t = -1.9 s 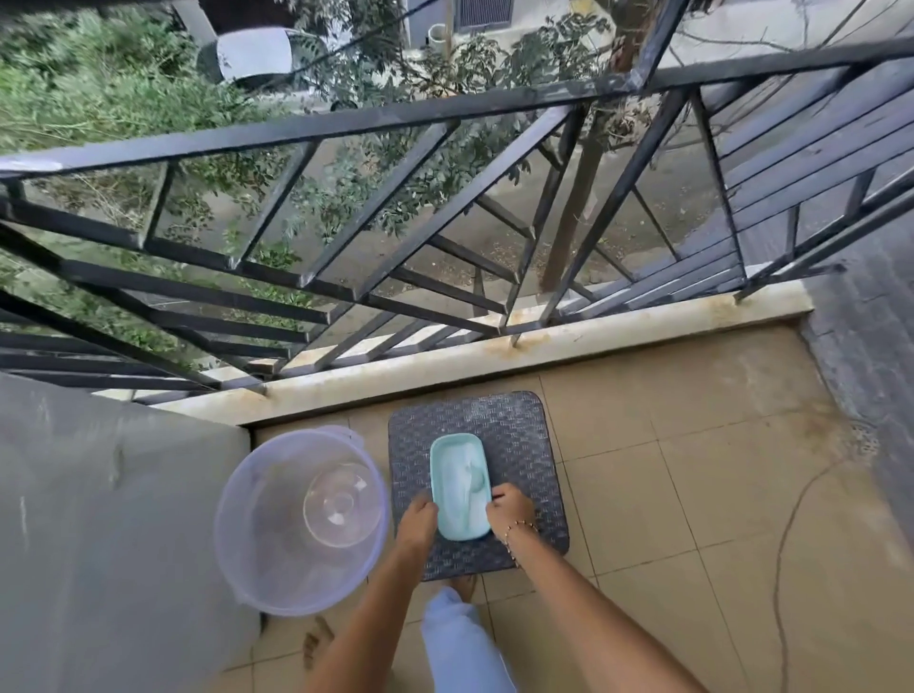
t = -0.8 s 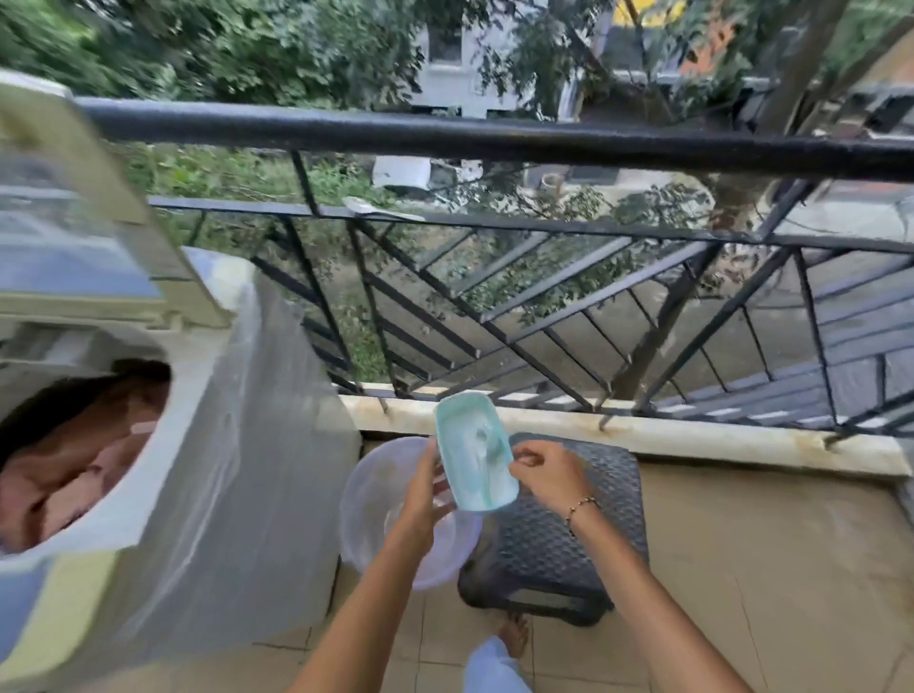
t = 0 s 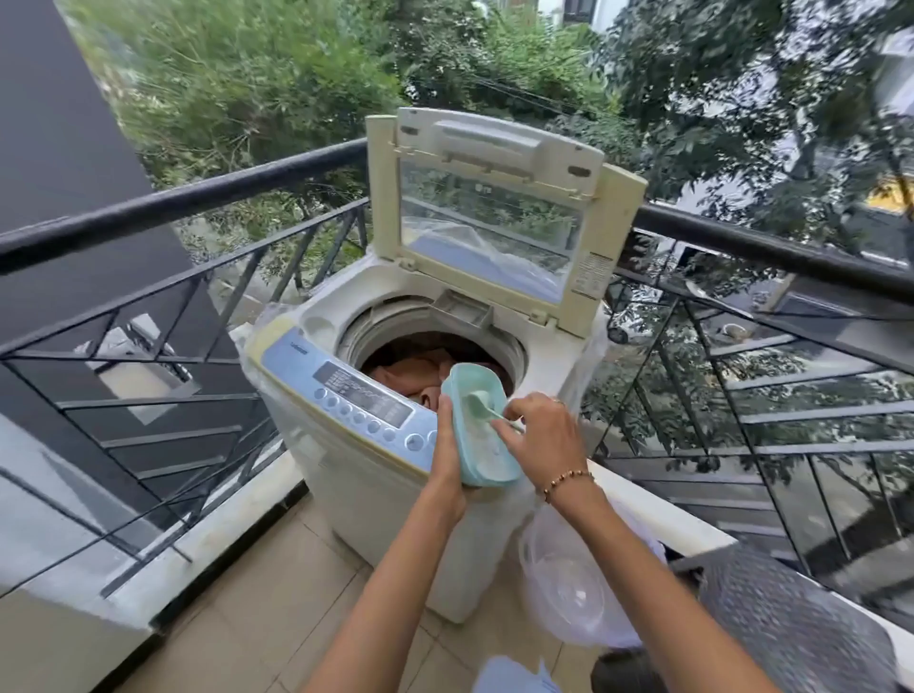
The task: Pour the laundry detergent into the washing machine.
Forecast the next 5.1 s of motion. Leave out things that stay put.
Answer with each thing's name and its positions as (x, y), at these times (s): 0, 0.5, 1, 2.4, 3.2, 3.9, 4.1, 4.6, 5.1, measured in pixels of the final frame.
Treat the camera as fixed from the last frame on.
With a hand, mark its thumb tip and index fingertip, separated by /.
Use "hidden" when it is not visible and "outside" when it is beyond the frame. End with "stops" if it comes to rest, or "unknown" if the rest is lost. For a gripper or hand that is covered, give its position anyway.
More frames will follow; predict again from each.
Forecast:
light teal detergent tub: (480, 424) (406, 355) (399, 325) (427, 320) (423, 319) (427, 325) (430, 326) (474, 349) (647, 478)
small pale green scoop: (484, 407) (412, 342) (395, 332) (444, 281) (413, 321) (467, 294) (467, 288) (465, 329) (655, 477)
left hand: (451, 395)/(494, 411) (375, 314)/(412, 337) (371, 281)/(403, 307) (403, 274)/(423, 301) (399, 275)/(427, 300) (399, 281)/(423, 302) (403, 279)/(430, 309) (449, 306)/(475, 326) (624, 426)/(648, 456)
right hand: (494, 417)/(503, 419) (429, 368)/(429, 359) (406, 316)/(407, 319) (442, 280)/(444, 276) (419, 303)/(421, 311) (463, 293)/(466, 291) (464, 283)/(469, 283) (465, 319)/(472, 316) (672, 480)/(678, 478)

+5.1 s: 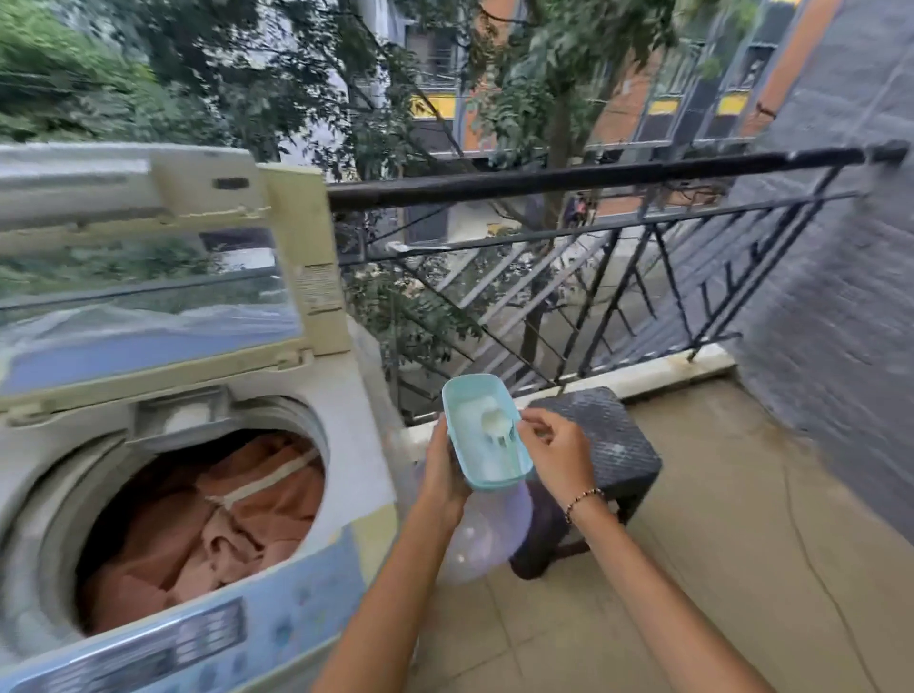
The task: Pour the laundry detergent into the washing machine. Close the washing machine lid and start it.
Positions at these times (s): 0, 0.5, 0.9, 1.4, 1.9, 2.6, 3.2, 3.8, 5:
light teal detergent tub: (486, 430) (600, 406) (622, 386) (601, 392) (584, 424) stops
small pale green scoop: (498, 429) (608, 407) (629, 386) (605, 391) (590, 425) (590, 425) (590, 425) hidden hidden
left hand: (456, 412)/(483, 418) (574, 408)/(582, 415) (606, 381)/(606, 391) (587, 393)/(595, 400) (583, 436)/(582, 436) (550, 396)/(551, 394) (408, 479)/(421, 463) (155, 617)/(173, 592) (79, 480)/(87, 451)
right hand: (520, 426)/(519, 420) (629, 407)/(626, 402) (649, 382)/(645, 380) (623, 384)/(619, 383) (612, 424)/(600, 421) (573, 386)/(570, 382) (454, 439)/(446, 436) (273, 520)/(264, 524) (166, 449)/(189, 431)

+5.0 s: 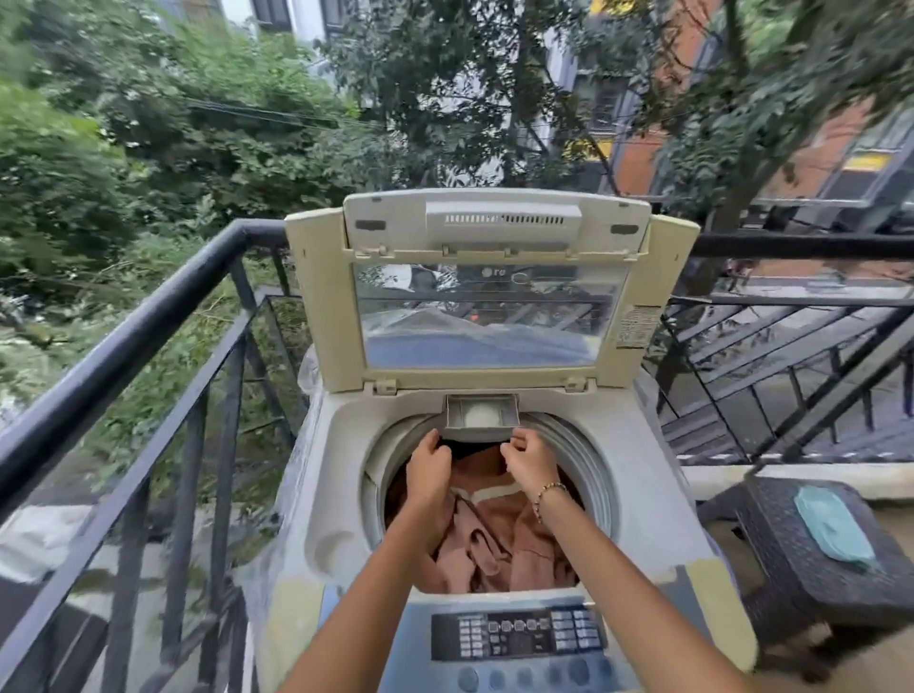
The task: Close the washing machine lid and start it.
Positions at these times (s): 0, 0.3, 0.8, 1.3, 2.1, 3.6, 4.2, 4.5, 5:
grey detergent dispenser drawer: (481, 416) (479, 416) (476, 409) (475, 403) (474, 385) hidden hidden hidden hidden
folding washing machine lid with window: (488, 297) (488, 297) (488, 297) (488, 297) (481, 296) (491, 392) (493, 472) stops
left hand: (442, 453)/(435, 430) (445, 443)/(431, 419) (454, 425)/(445, 414) (464, 416)/(439, 399) (428, 197)/(431, 173) (438, 399)/(459, 375) (434, 574)/(454, 544) (445, 581)/(452, 562) (442, 570)/(456, 558)
right hand: (503, 445)/(509, 432) (499, 441)/(518, 420) (490, 427)/(505, 398) (482, 423)/(499, 392) (571, 201)/(565, 182) (560, 401)/(578, 406) (539, 574)/(569, 559) (536, 580)/(557, 571) (535, 577)/(553, 569)

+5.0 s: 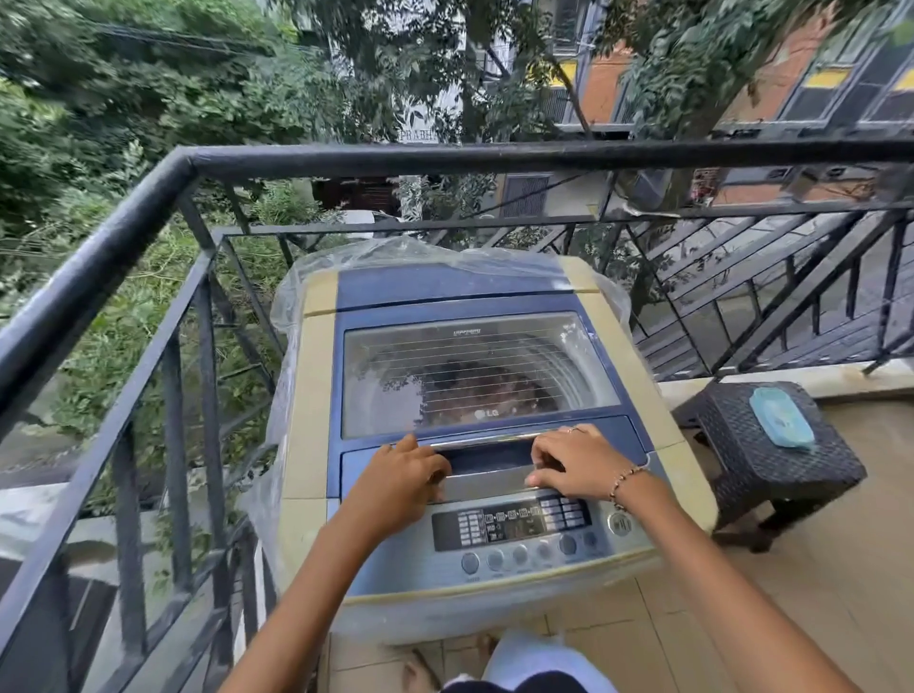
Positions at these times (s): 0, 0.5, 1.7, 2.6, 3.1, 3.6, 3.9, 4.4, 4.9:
right hand: (524, 474)/(540, 466) (519, 480)/(533, 465) (660, 520)/(636, 507) (668, 538)/(638, 512) (642, 567)/(615, 517) (547, 626)/(510, 570) (540, 623)/(507, 570) (522, 628)/(502, 571) (536, 643)/(505, 574)

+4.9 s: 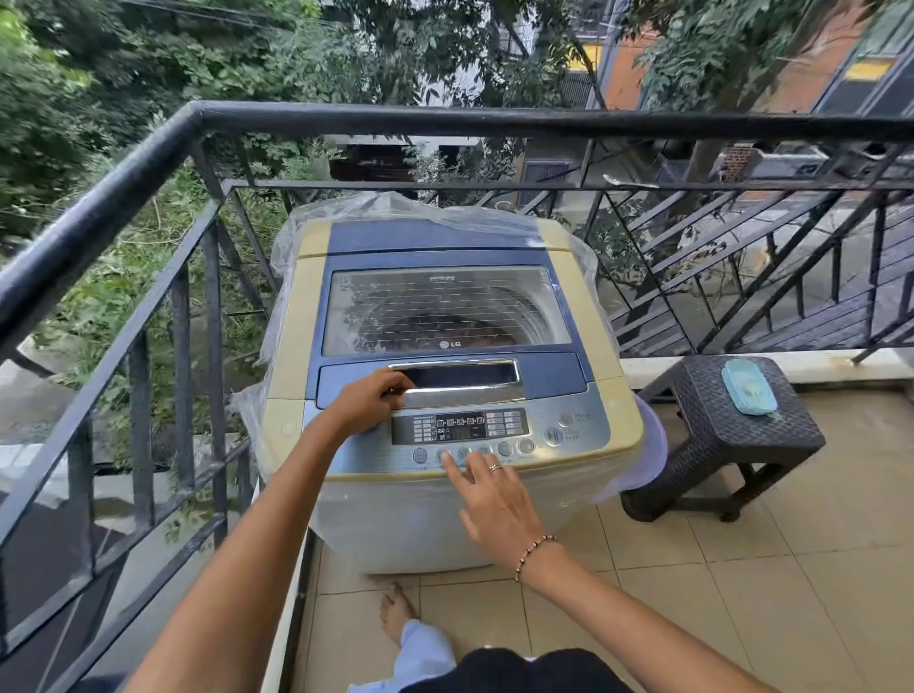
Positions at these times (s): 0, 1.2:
right hand: (469, 519)/(448, 464) (564, 465)/(551, 435)

